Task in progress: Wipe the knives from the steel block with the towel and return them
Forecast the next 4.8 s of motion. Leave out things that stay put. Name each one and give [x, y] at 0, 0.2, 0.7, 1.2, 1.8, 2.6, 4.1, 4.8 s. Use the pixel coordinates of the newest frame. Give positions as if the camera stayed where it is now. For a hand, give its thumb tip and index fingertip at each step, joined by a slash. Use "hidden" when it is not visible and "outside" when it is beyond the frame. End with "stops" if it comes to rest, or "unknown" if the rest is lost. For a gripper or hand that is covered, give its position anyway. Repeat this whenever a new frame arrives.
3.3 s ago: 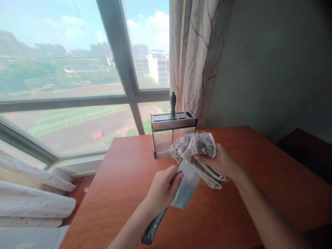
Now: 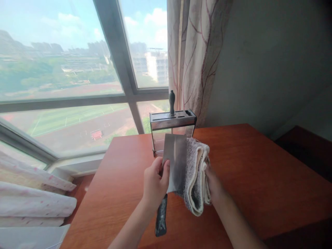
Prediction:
steel cleaver with dark handle: [174, 173] [170, 162] [171, 166] [168, 164] [174, 180] [169, 156] [185, 162] [186, 168]
fluffy grey towel with cream edging: hidden [186, 177] [190, 169] [189, 181] [193, 169] [198, 156] [202, 161] [208, 152]
left hand: [168, 162]/[165, 173] [168, 162]/[166, 171] [172, 163]/[171, 167] [166, 158]/[167, 160] [175, 167]/[174, 172] [167, 162]/[166, 169] [185, 196]/[181, 204] [185, 206]/[179, 213]

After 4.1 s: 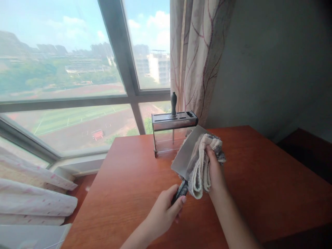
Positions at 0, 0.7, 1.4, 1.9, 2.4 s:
steel cleaver with dark handle: [186, 163] [187, 169] [181, 166] [183, 168] [180, 162]
fluffy grey towel with cream edging: [203, 163] [209, 153] [209, 155] [208, 156] [219, 156]
left hand: [186, 197]/[182, 204] [186, 206]/[181, 213] [183, 202]/[177, 211] [184, 204]/[178, 211] [178, 200]/[173, 208]
right hand: [205, 148]/[200, 145] [210, 143]/[212, 139] unknown

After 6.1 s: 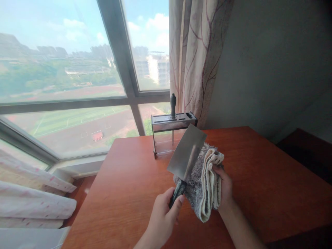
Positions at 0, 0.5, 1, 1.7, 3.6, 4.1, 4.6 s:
steel cleaver with dark handle: [185, 160] [191, 162] [191, 160] [187, 174] [189, 163] [184, 164] [175, 159]
fluffy grey towel with cream edging: [206, 181] [205, 172] [204, 163] [221, 150] hidden [191, 180] [184, 180]
left hand: [184, 197]/[181, 206] [190, 201]/[185, 210] [190, 201]/[184, 209] [179, 212]/[171, 222] [192, 206]/[188, 215] [168, 182]/[167, 171] [185, 193]/[181, 177]

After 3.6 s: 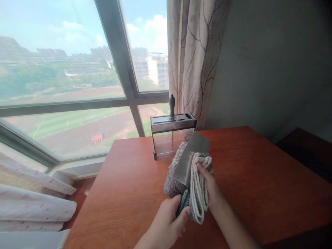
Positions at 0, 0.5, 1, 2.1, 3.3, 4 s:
steel cleaver with dark handle: [188, 164] [183, 165] [174, 160] [178, 161] [187, 166] [195, 159]
fluffy grey towel with cream edging: hidden [190, 181] [183, 181] [176, 191] [174, 207] [181, 194]
left hand: [191, 208]/[188, 217] [167, 184]/[166, 173] [184, 194]/[181, 178] [171, 197]/[173, 180] [178, 204]/[179, 199] [182, 202]/[184, 190]

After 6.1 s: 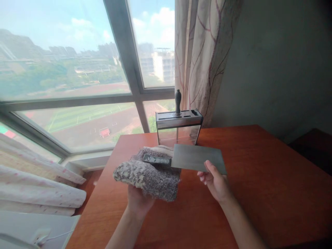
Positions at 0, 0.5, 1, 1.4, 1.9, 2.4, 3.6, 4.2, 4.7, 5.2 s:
steel cleaver with dark handle: [189, 158] [185, 168] [183, 169] [186, 169] [187, 178] [188, 185] [187, 196] [189, 173] [194, 189] [183, 180]
fluffy grey towel with cream edging: [148, 175] [144, 171] [141, 170] [141, 172] [147, 171] [145, 169] [148, 170] [140, 169] [145, 168] [138, 170]
left hand: [138, 171]/[145, 160] [146, 166]/[146, 159] [142, 167]/[142, 160] [139, 164]/[143, 157] [156, 165]/[154, 161] [146, 160]/[149, 153] [151, 163]/[153, 155] [138, 169]/[139, 158] [145, 159]/[150, 152] [135, 162]/[143, 161]
right hand: [208, 160]/[205, 167] [201, 175]/[195, 185] [200, 174]/[194, 186] [202, 178]/[193, 191] unknown

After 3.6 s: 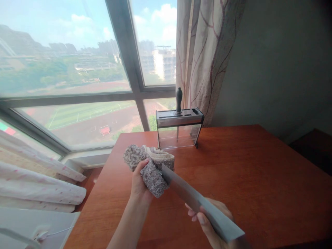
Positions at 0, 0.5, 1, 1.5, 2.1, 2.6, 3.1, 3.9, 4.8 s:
steel cleaver with dark handle: [188, 194] [190, 171] [196, 188] [184, 178] [201, 174] [196, 168] [197, 165] [184, 172] [189, 173]
fluffy grey towel with cream edging: [149, 168] [141, 167] [146, 166] [139, 168] [152, 177] [144, 164] [148, 166] [146, 170] [148, 171]
left hand: [152, 160]/[154, 153] [139, 166]/[140, 156] [146, 157]/[151, 150] [136, 160]/[145, 158] [154, 162]/[160, 159] [142, 157]/[149, 151] [152, 168]/[153, 162] [154, 176]/[153, 163] [153, 164]/[156, 156]
right hand: [199, 217]/[192, 217] [209, 176]/[210, 186] [207, 206]/[202, 206] [203, 182]/[206, 191] [223, 172]/[220, 188] [215, 171]/[216, 179] [216, 167]/[218, 174] [201, 179]/[199, 187] [202, 183]/[190, 194]

